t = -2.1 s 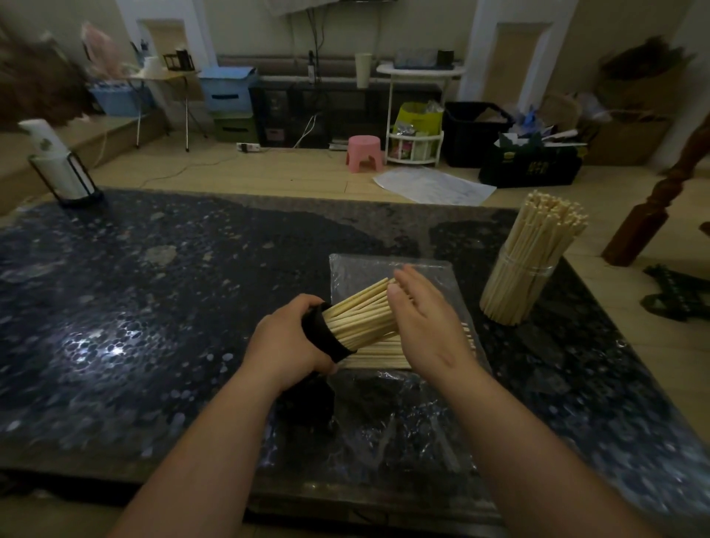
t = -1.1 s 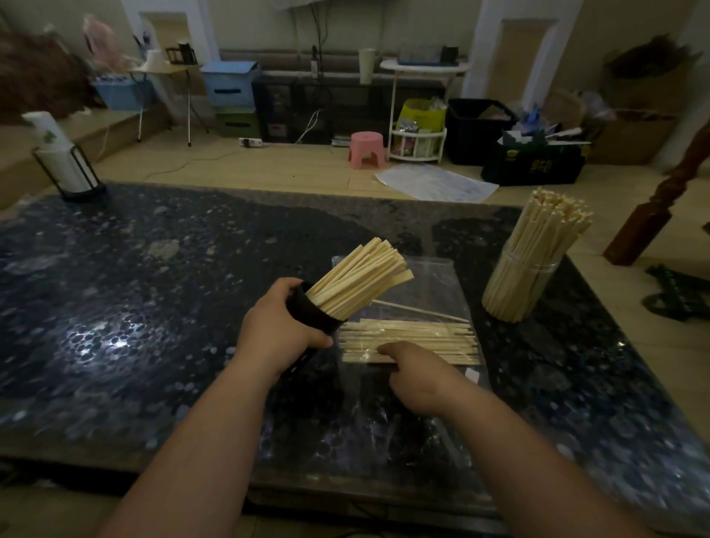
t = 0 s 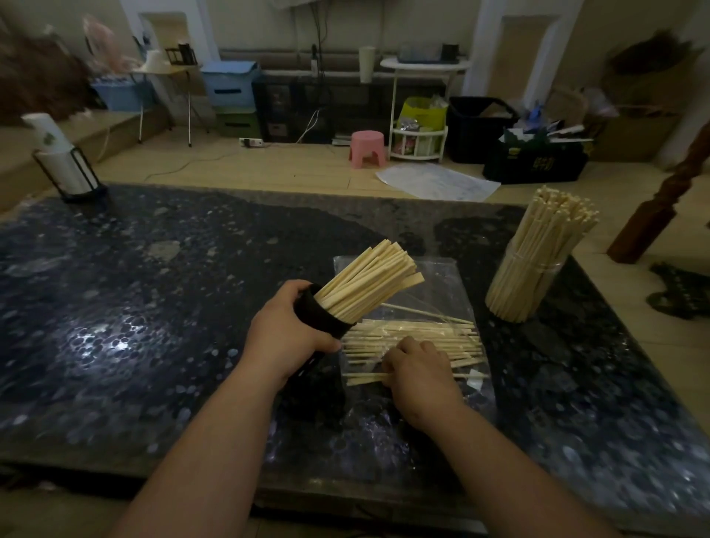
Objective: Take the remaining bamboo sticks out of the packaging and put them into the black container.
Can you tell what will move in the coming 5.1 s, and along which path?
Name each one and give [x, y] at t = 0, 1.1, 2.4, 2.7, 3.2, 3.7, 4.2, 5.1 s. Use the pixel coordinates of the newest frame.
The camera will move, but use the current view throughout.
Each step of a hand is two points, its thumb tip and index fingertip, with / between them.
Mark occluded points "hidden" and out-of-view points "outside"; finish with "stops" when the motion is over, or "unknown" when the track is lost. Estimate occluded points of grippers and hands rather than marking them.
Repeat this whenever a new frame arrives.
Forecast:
black cylindrical container: [314, 318] [313, 322] [316, 324] [311, 324] [317, 329] [322, 335] [320, 336] [308, 321]
small bunch of bamboo sticks: [408, 377] [423, 390] [431, 311] [441, 289] [423, 287] [402, 302] hidden hidden
left hand: [340, 347]/[319, 286] [340, 347]/[316, 289] [343, 352]/[322, 296] [335, 356]/[319, 297] [335, 362]/[327, 301] [339, 372]/[339, 306] [337, 373]/[335, 307] [330, 353]/[310, 290]
right hand: [383, 369]/[383, 358] [396, 384]/[388, 369] [415, 291]/[428, 306] [417, 271]/[426, 269] [409, 260]/[406, 276] [430, 267]/[413, 277] [407, 280]/[392, 268] [400, 348]/[396, 363]

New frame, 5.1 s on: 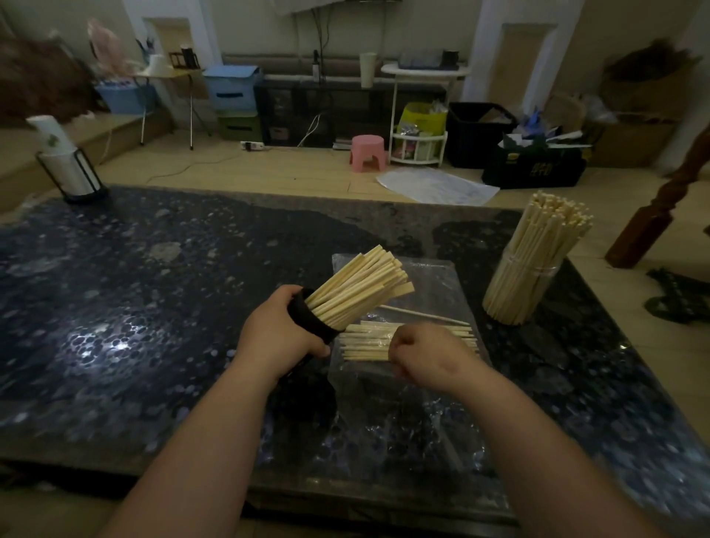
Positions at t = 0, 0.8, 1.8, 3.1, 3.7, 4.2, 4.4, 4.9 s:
black cylindrical container: [306, 322] [309, 322] [312, 320] [305, 321] [308, 327] [315, 335] [317, 334] [320, 340]
small bunch of bamboo sticks: hidden hidden [415, 384] [428, 320] [449, 282] [421, 288] [415, 293] [388, 300]
left hand: [328, 353]/[309, 292] [331, 352]/[310, 291] [334, 348]/[313, 288] [329, 349]/[309, 292] [328, 361]/[318, 301] [332, 369]/[327, 308] [333, 370]/[331, 306] [335, 376]/[334, 307]
right hand: [397, 349]/[393, 364] [393, 366]/[382, 346] [380, 377]/[383, 370] [401, 300]/[416, 320] [436, 253]/[416, 255] [416, 258]/[401, 282] [399, 273]/[405, 287] [436, 267]/[412, 277]

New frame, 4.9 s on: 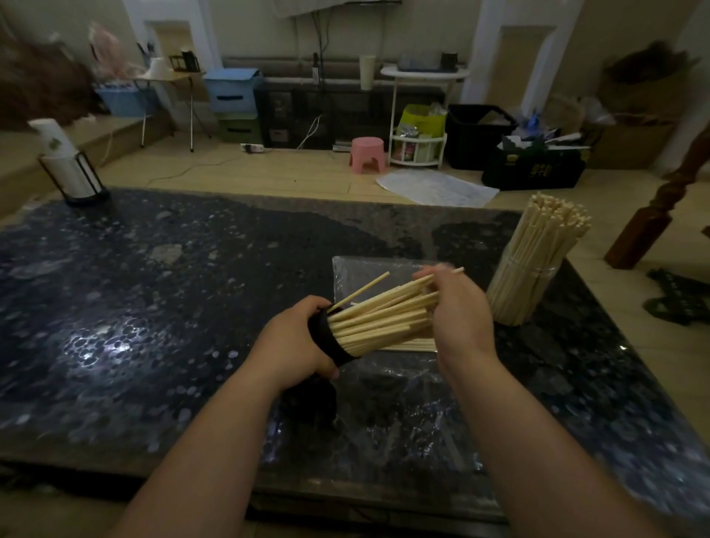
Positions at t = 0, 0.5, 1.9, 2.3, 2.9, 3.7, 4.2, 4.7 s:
black cylindrical container: [321, 341] [320, 340] [303, 324] [303, 322] [305, 321] [308, 321] [310, 324] [307, 327]
small bunch of bamboo sticks: hidden hidden hidden hidden [406, 356] [413, 375] [427, 386] [447, 347]
left hand: [336, 377]/[335, 308] [334, 376]/[336, 308] [324, 351]/[305, 291] [326, 349]/[305, 291] [328, 350]/[306, 290] [333, 348]/[314, 289] [334, 354]/[315, 293] [331, 357]/[309, 301]
right hand: [436, 268]/[412, 278] [424, 284]/[405, 273] [397, 359]/[395, 369] [392, 370]/[385, 333] [388, 359]/[383, 335] [374, 369]/[378, 360] [392, 378]/[388, 367] [391, 346]/[408, 349]

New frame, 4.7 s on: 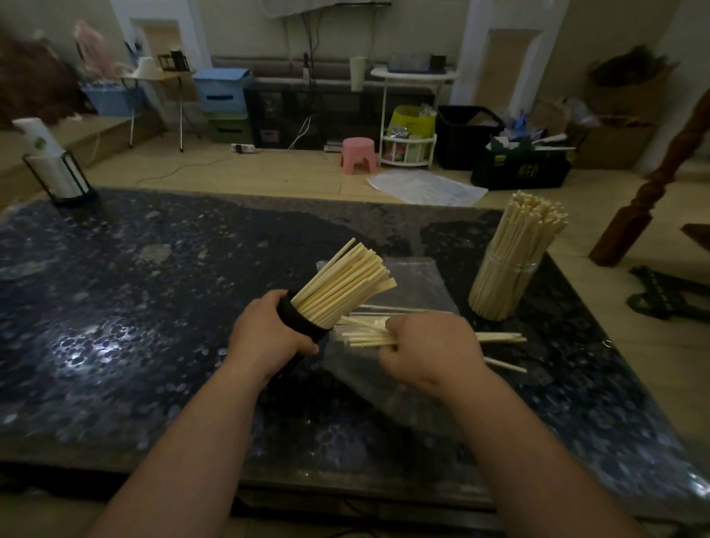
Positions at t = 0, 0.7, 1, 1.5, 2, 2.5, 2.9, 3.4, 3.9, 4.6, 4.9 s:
small bunch of bamboo sticks: [430, 339] [420, 288] [418, 266] [393, 291] [368, 301] hidden hidden hidden hidden hidden hidden
left hand: [319, 352]/[298, 298] [314, 366]/[308, 307] [313, 367]/[309, 305] [319, 367]/[321, 303] [319, 368]/[321, 305] [316, 366]/[315, 302] [313, 357]/[303, 299] [312, 346]/[294, 290] [309, 344]/[290, 289] [316, 345]/[293, 289] [316, 343]/[296, 288]
right hand: [376, 339]/[393, 342] [389, 280]/[391, 270] [408, 243]/[394, 252] [381, 276]/[379, 282] [381, 281]/[380, 277] [408, 256]/[384, 249] [414, 281]/[399, 303] [362, 361]/[342, 328] [373, 347]/[381, 318] [381, 354]/[368, 341] [388, 369]/[380, 357]

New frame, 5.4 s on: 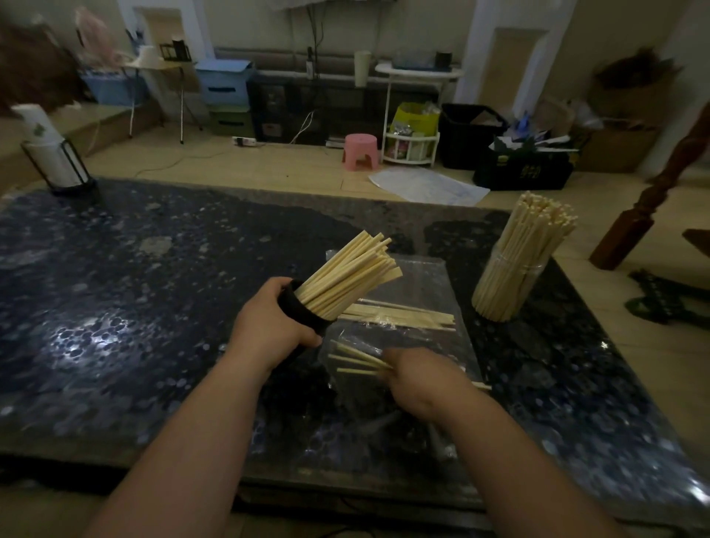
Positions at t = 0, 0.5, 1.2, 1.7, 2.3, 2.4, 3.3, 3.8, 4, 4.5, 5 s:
black cylindrical container: [295, 315] [295, 315] [298, 325] [311, 334] [315, 339] [313, 337] [301, 325] [293, 318] [291, 315] stops
small bunch of bamboo sticks: [408, 369] [429, 315] [458, 288] [416, 296] [389, 301] [379, 303] hidden hidden hidden hidden hidden
left hand: [320, 342]/[301, 285] [319, 344]/[300, 286] [315, 359]/[309, 299] [323, 371]/[332, 305] [324, 375]/[334, 310] [323, 373]/[332, 308] [317, 357]/[310, 298] [314, 345]/[295, 287] [315, 339]/[289, 283] [314, 333]/[283, 275] [315, 335]/[285, 278]
right hand: [380, 371]/[381, 367] [403, 300]/[417, 317] [435, 252]/[417, 258] [386, 279]/[386, 290] [389, 281]/[387, 281] [428, 265]/[397, 279] [431, 293]/[420, 278] [394, 362]/[386, 374] [381, 372]/[380, 336] [365, 352]/[378, 318] [376, 341]/[378, 307]

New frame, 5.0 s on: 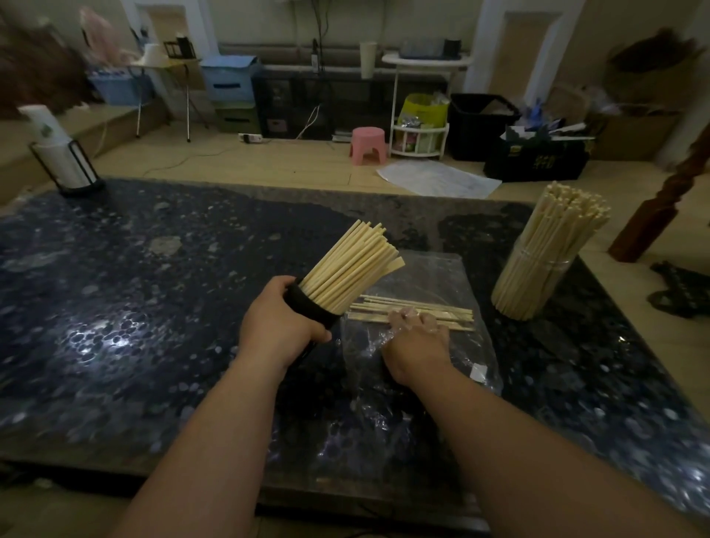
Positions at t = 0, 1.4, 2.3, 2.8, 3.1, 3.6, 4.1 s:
black cylindrical container: [305, 312] [308, 313] [309, 320] [306, 321] [308, 328] [312, 333] [321, 338]
small bunch of bamboo sticks: [412, 322] [416, 342] [431, 371] [444, 362] [448, 315] [469, 291] [431, 290]
left hand: [330, 338]/[298, 279] [334, 339]/[303, 281] [338, 349]/[309, 286] [333, 351]/[309, 288] [330, 364]/[322, 301] [327, 367]/[327, 303] [336, 378]/[345, 309]
right hand: [392, 342]/[394, 306] [393, 343]/[397, 323] [410, 375]/[408, 352] [402, 351]/[417, 354] [424, 292]/[438, 317] [442, 261]/[430, 258] [424, 258]/[419, 283]

